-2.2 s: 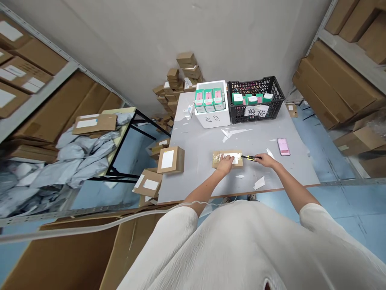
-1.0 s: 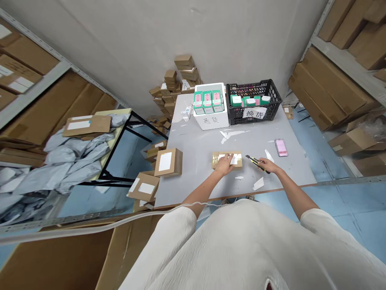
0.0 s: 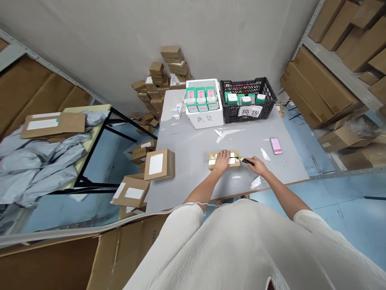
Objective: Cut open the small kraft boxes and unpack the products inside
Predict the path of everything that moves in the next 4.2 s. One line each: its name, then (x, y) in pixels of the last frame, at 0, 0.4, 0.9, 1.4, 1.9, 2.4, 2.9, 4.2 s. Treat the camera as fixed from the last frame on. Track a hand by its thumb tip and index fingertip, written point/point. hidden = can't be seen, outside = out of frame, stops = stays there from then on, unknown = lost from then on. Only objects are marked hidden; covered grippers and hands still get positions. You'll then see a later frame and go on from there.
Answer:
black and yellow utility knife: (246, 161) (246, 161) (249, 156) (239, 152) (230, 153) (235, 156) (238, 150) (244, 159)
left hand: (225, 161)/(230, 151) (225, 161)/(230, 151) (225, 162)/(229, 152) (225, 165)/(224, 157) (217, 167)/(217, 163) (228, 162)/(222, 154) (231, 174)/(233, 158) (227, 172)/(230, 164)
right hand: (248, 164)/(245, 158) (248, 163)/(245, 158) (251, 160)/(248, 155) (241, 156)/(240, 151) (232, 157)/(232, 154) (234, 160)/(236, 159) (238, 154)/(239, 153) (246, 160)/(244, 160)

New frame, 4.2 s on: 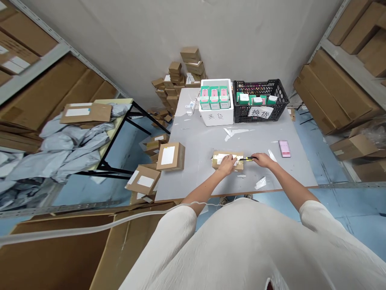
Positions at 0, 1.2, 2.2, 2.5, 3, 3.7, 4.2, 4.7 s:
small taped kraft box with white label: (228, 160) (229, 160) (228, 160) (228, 161) (229, 161) (232, 161) (237, 158) (238, 160)
black and yellow utility knife: (251, 159) (257, 165) (250, 163) (252, 164) (255, 157) (248, 156) (255, 158) (256, 158)
left hand: (233, 170)/(236, 162) (236, 165)/(237, 157) (234, 159)/(236, 152) (234, 159)/(236, 152) (234, 162)/(235, 153) (225, 168)/(221, 158) (228, 165)/(225, 154) (229, 169)/(224, 158)
right hand: (253, 159)/(250, 159) (254, 165)/(257, 167) (251, 167)/(248, 161) (253, 166)/(250, 161) (255, 161)/(255, 157) (247, 159)/(247, 157) (253, 159)/(254, 159) (254, 161)/(254, 160)

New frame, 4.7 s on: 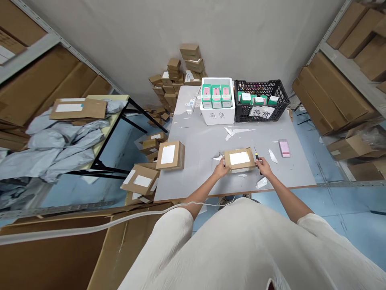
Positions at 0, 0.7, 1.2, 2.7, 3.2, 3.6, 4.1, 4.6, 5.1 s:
small taped kraft box with white label: (239, 160) (241, 160) (240, 151) stops
black and yellow utility knife: (258, 158) (260, 154) (256, 150) (238, 147) (247, 147) (262, 148) (266, 150) (262, 150) (257, 149)
left hand: (230, 168)/(225, 158) (228, 162)/(227, 151) (229, 156)/(231, 151) (230, 165)/(235, 155) (230, 164)/(234, 154) (229, 163)/(234, 154) (239, 159)/(242, 152) stops
right hand: (256, 160)/(256, 160) (257, 152)/(258, 152) (256, 151)/(255, 151) (239, 149)/(239, 149) (250, 149)/(249, 150) (267, 149)/(264, 150) (270, 151)/(267, 151) (265, 151)/(262, 150) (261, 148)/(259, 149)

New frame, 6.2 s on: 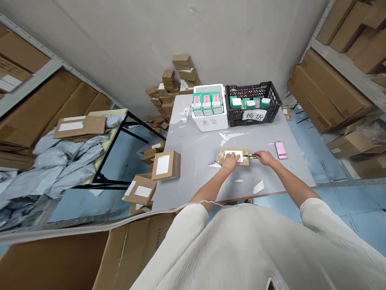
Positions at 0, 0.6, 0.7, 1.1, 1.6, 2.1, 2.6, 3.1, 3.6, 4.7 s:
black and yellow utility knife: (253, 156) (257, 160) (257, 159) (258, 157) (255, 157) (257, 159) (255, 160) (255, 160) (263, 155) (245, 157)
left hand: (234, 165)/(239, 158) (235, 165)/(239, 158) (236, 165)/(239, 158) (243, 164)/(245, 157) (242, 164)/(245, 157) (236, 156)/(240, 149) (236, 156)/(241, 149) (236, 157)/(240, 149) (236, 160)/(239, 150) (234, 162)/(230, 157)
right hand: (257, 156)/(254, 156) (259, 162)/(260, 163) (259, 161)/(259, 163) (261, 159)/(259, 159) (258, 157)/(256, 158) (257, 160)/(255, 158) (256, 163)/(254, 158) (256, 162)/(254, 157) (263, 158)/(262, 153) (245, 160)/(245, 158)

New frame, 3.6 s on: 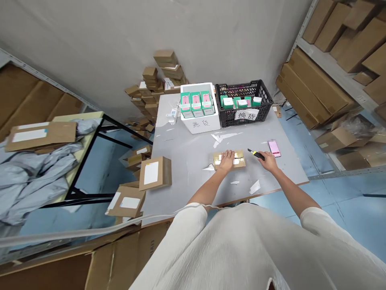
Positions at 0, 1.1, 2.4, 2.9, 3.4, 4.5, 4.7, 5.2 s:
small taped kraft box with white label: (229, 160) (231, 161) (228, 166) stops
black and yellow utility knife: (258, 155) (245, 171) (259, 186) (258, 178) (260, 178) (255, 182) (253, 181) (251, 178)
left hand: (231, 161)/(234, 152) (229, 164)/(225, 159) (234, 172)/(236, 164) (235, 174)/(237, 166) (234, 175)/(237, 166) (232, 165)/(233, 159) (231, 164)/(233, 157) (228, 164)/(232, 157)
right hand: (258, 158)/(257, 153) (240, 161)/(241, 159) (242, 161)/(245, 162) (253, 163)/(252, 162) (252, 162)/(249, 164) (253, 169)/(249, 165) stops

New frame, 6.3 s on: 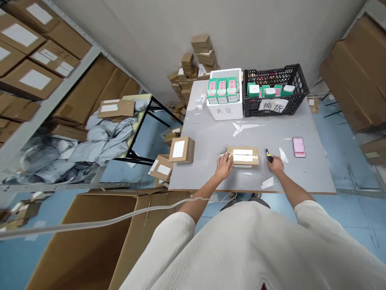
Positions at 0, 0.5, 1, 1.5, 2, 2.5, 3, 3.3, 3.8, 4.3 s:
black and yellow utility knife: (269, 156) (272, 163) (240, 186) stops
left hand: (232, 165)/(233, 156) (230, 165)/(233, 157) (233, 159)/(233, 150) (232, 160)/(230, 151) (232, 162)/(232, 157) (235, 169)/(243, 161) (231, 165)/(231, 152) (235, 165)/(234, 147) stops
right hand: (268, 162)/(271, 159) (270, 161)/(274, 159) (258, 156)/(258, 150) (257, 148)/(259, 141) (253, 147)/(255, 144) (249, 157)/(254, 145) (263, 155)/(263, 143) (266, 156)/(267, 150) (247, 157)/(245, 157) (239, 159)/(238, 158)

